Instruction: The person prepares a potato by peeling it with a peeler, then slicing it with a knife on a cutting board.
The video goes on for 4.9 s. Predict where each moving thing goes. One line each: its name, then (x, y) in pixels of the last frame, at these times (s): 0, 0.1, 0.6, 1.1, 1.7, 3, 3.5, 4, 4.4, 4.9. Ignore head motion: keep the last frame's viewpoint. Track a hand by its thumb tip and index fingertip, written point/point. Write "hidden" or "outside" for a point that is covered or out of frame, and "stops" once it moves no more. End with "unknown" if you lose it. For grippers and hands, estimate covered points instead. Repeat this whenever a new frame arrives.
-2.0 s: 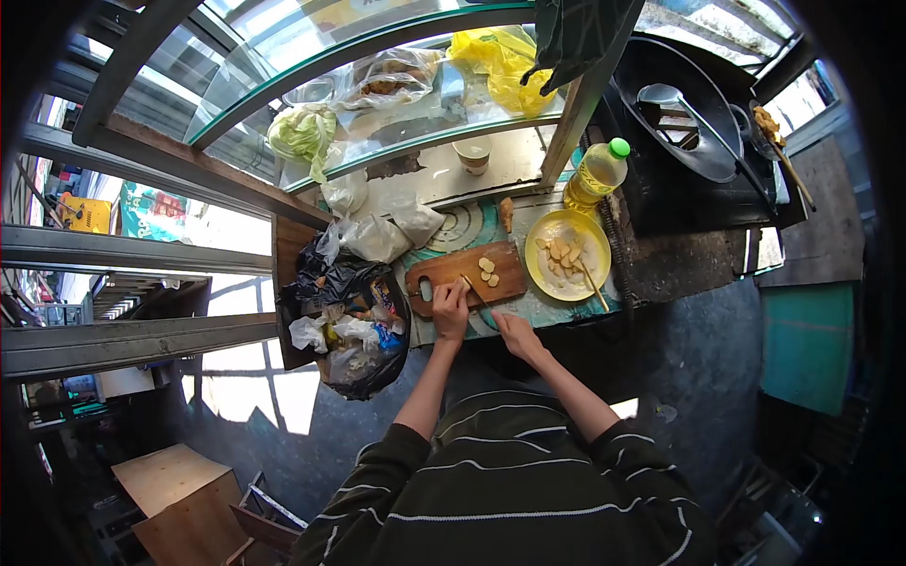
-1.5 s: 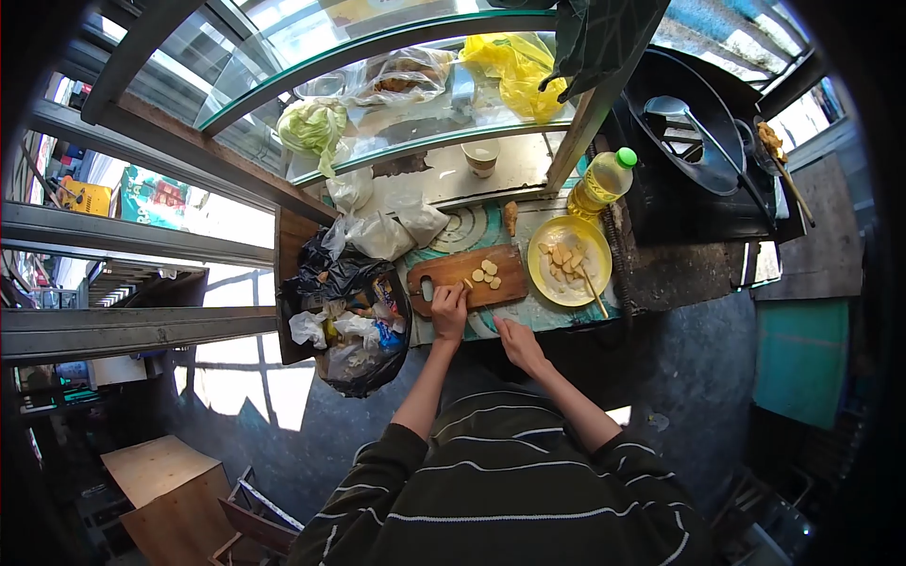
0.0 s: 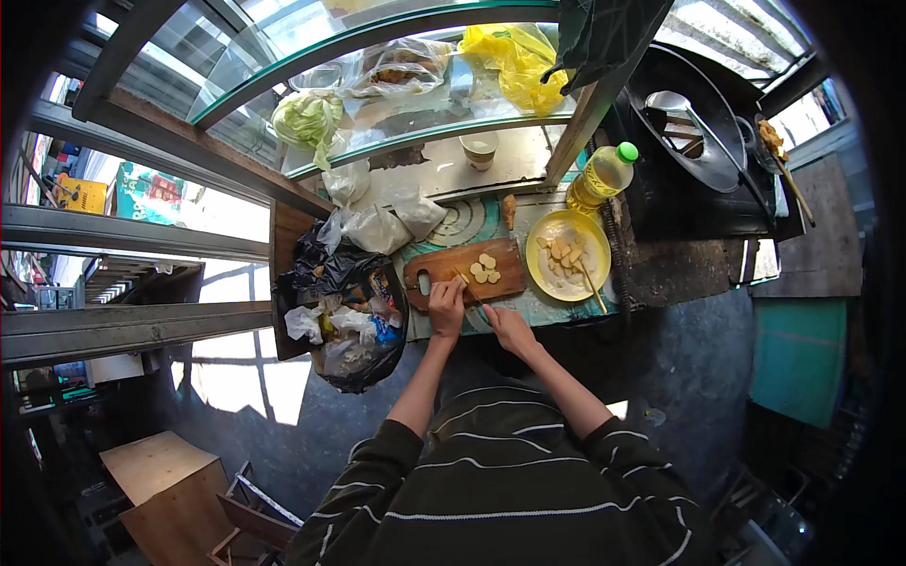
kitchen knife: (474, 294) (474, 294) (480, 306) (472, 296) (479, 304) (479, 308) (475, 305) (489, 309) (528, 286) (556, 307)
left hand: (461, 287)/(459, 278) (462, 287)/(459, 277) (459, 290)/(458, 284) (461, 288)/(459, 281) (459, 290)/(457, 283) (458, 290)/(456, 286) (456, 290)/(455, 284) (457, 284)/(454, 279) (505, 274)/(482, 245) (504, 264)/(494, 264)
right hand: (486, 307)/(495, 321) (486, 306)/(493, 321) (490, 314)/(498, 329) (485, 307)/(493, 323) (491, 312)/(498, 333) (493, 318)/(501, 333) (487, 316)/(498, 329) (501, 316)/(511, 341) (540, 303)/(536, 329) (566, 324)/(559, 352)

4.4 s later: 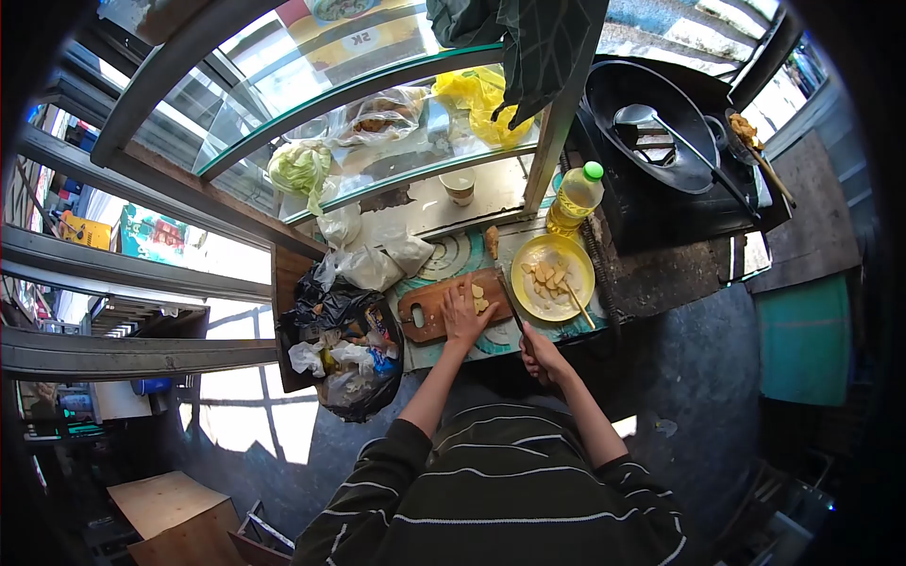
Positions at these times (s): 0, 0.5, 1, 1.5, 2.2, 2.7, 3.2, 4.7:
kitchen knife: (514, 310) (543, 327) (569, 325) (563, 322) (554, 317) (568, 317) (571, 323) (476, 311)
bunch of potato slices: (477, 299) (479, 293) (534, 267) (547, 277) hidden hidden hidden hidden
whole brown potato: (491, 242) (491, 242) (491, 242) (491, 242) (491, 242) (491, 242) (490, 237) (468, 314)
left hand: (492, 301)/(468, 276) (490, 291)/(481, 292) (542, 256)/(534, 268) (533, 255)/(532, 255) (487, 301)/(481, 299) (504, 289)/(501, 286) (500, 237)/(480, 232) (473, 321)/(462, 312)
right hand: (526, 324)/(525, 350) (554, 343)/(550, 369) (576, 342)/(567, 366) unknown

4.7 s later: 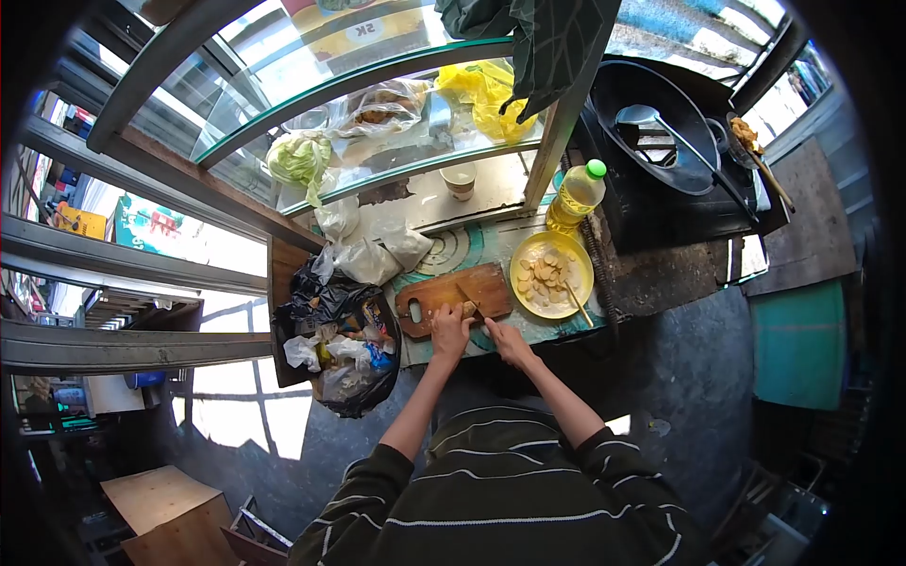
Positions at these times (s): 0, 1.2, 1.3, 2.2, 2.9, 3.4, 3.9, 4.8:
kitchen knife: (474, 307) (476, 325) (477, 326) (476, 267) (408, 297) (284, 398) (275, 391) (272, 384)
whole brown potato: (466, 310) (445, 311) (446, 312) (440, 324) (353, 374) (302, 377) (291, 372) (284, 361)
small potato end piece: hidden (491, 296) (491, 296) (491, 296) (405, 317) hidden hidden hidden
left hand: (471, 317)/(461, 308) (450, 318)/(438, 305) (450, 319)/(439, 306) (448, 335)/(431, 319) (351, 385)/(361, 371) (290, 379)/(303, 371) (279, 372)/(291, 366) (277, 368)/(288, 364)
right hand: (488, 319)/(491, 336) (488, 335)/(497, 359) (489, 335)/(499, 360) (482, 301)/(498, 290) (396, 320)/(404, 320) (307, 399)/(293, 368) (309, 394)/(278, 376) (306, 389)/(276, 375)

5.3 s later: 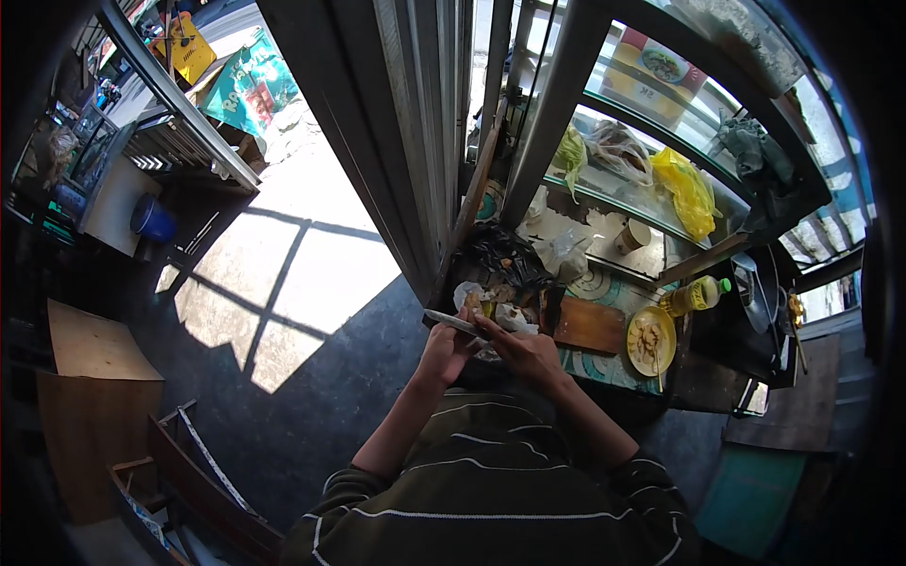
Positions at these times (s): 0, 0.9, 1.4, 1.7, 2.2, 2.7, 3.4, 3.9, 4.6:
kitchen knife: (459, 324) (457, 333) (455, 327) (457, 324) (458, 320) (460, 312) (457, 315) (462, 297) (450, 324)
whole brown potato: (471, 307) (472, 322) (474, 321) (473, 318) (473, 320) (477, 331) (475, 319) (479, 333) (471, 314)
right hand: (492, 348)/(480, 318) (497, 356)/(485, 329) (493, 354)/(481, 326) (491, 348)/(486, 312) (492, 346)/(483, 314) (496, 338)/(489, 298) (492, 337)/(487, 298) (494, 327)/(487, 305) (488, 347)/(489, 305)

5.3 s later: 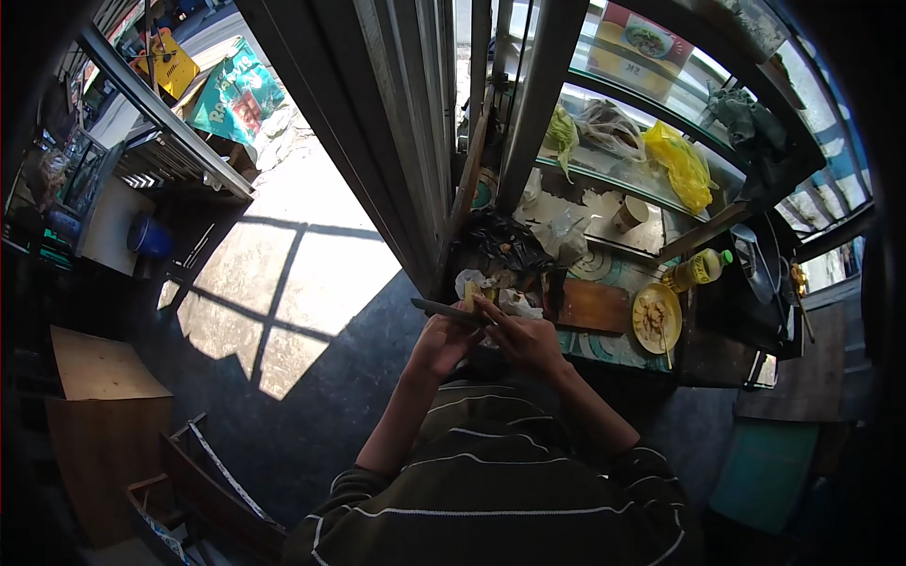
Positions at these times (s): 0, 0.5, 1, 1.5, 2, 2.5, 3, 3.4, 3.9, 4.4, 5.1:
kitchen knife: (450, 311) (454, 310) (459, 312) (455, 310) (457, 306) (460, 308) (461, 306) (459, 300) (462, 283) (502, 286) (462, 310)
whole brown potato: (471, 299) (474, 297) (478, 298) (476, 296) (476, 299) (482, 302) (488, 309) (484, 309) (484, 317) (466, 297) (481, 296)
left hand: (459, 307)/(474, 300) (460, 304)/(478, 296) (469, 314)/(483, 301) (472, 311)/(485, 303) (470, 316)/(481, 310) (473, 316)/(485, 316) (476, 318)/(491, 319) (468, 313)/(485, 315) (475, 319)/(488, 304) (450, 300)/(475, 292) (469, 300)/(482, 287)
right hand: (489, 332)/(482, 295) (492, 332)/(485, 296) (497, 332)/(488, 296) (499, 329)/(488, 293) (500, 333)/(487, 301) (503, 330)/(498, 283) (504, 326)/(497, 282) (505, 322)/(494, 280) (506, 311)/(492, 284) (519, 291)/(512, 275) (503, 332)/(496, 292)

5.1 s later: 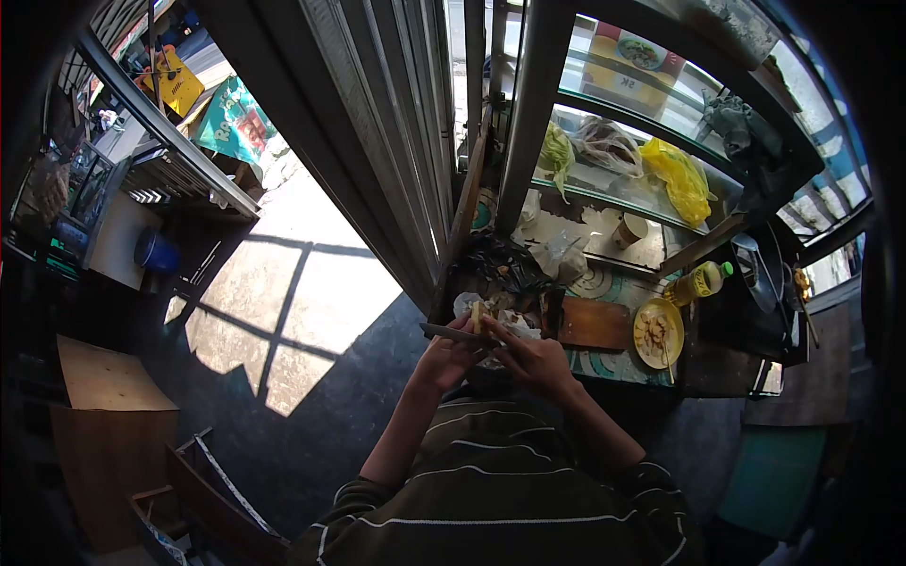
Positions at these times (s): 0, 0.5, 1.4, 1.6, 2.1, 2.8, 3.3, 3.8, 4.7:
kitchen knife: (457, 334) (460, 335) (459, 335) (457, 332) (457, 331) (467, 328) (471, 308) (458, 319) (497, 319)
whole brown potato: (477, 320) (476, 323) (475, 325) (476, 328) (478, 333) (488, 334) (483, 344) (478, 331) (476, 324)
left hand: (465, 324)/(478, 310) (464, 327)/(474, 308) (469, 339)/(474, 309) (468, 340)/(472, 312) (469, 344)/(472, 314) (480, 344)/(490, 317) (475, 345)/(487, 323) (469, 334)/(484, 326) (469, 331)/(485, 313)
right hand: (498, 355)/(490, 316) (494, 357)/(487, 321) (498, 358)/(488, 326) (496, 360)/(490, 325) (497, 360)/(490, 325) (507, 356)/(500, 316) (501, 346)/(494, 314) (498, 345)/(493, 304) (512, 323)/(499, 308)

